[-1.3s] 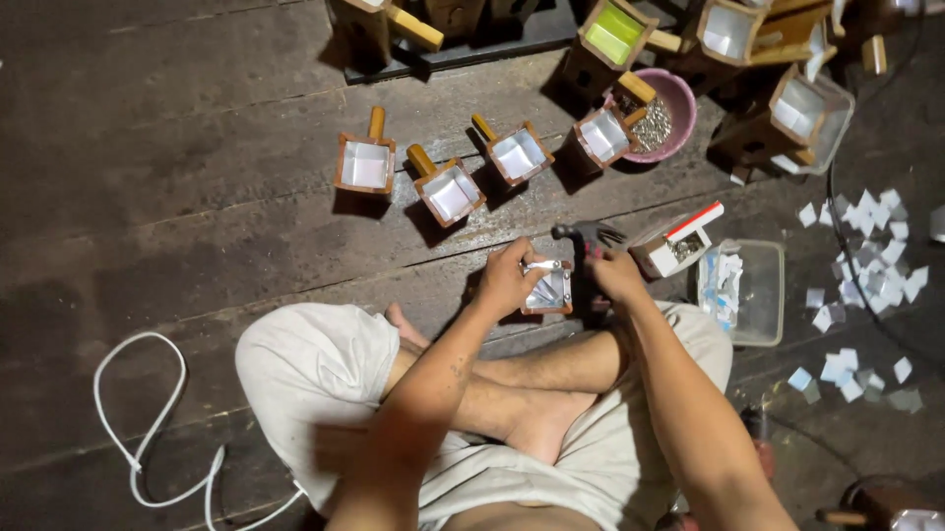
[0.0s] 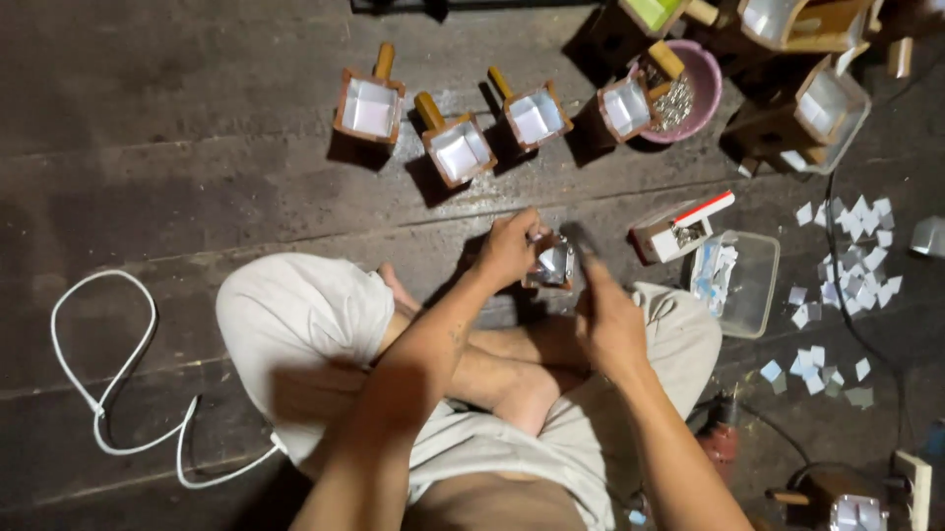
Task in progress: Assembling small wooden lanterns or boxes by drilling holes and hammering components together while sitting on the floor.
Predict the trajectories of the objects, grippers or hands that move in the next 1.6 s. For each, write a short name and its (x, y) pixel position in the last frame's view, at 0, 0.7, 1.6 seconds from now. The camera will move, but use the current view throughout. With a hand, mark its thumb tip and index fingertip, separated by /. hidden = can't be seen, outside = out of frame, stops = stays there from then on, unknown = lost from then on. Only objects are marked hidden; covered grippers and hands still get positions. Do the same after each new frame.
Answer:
claw hammer with red and black handle: (586, 258) (621, 247) (600, 248)
right hand: (584, 305)/(593, 259) (604, 288)/(631, 246) (670, 248)/(680, 240)

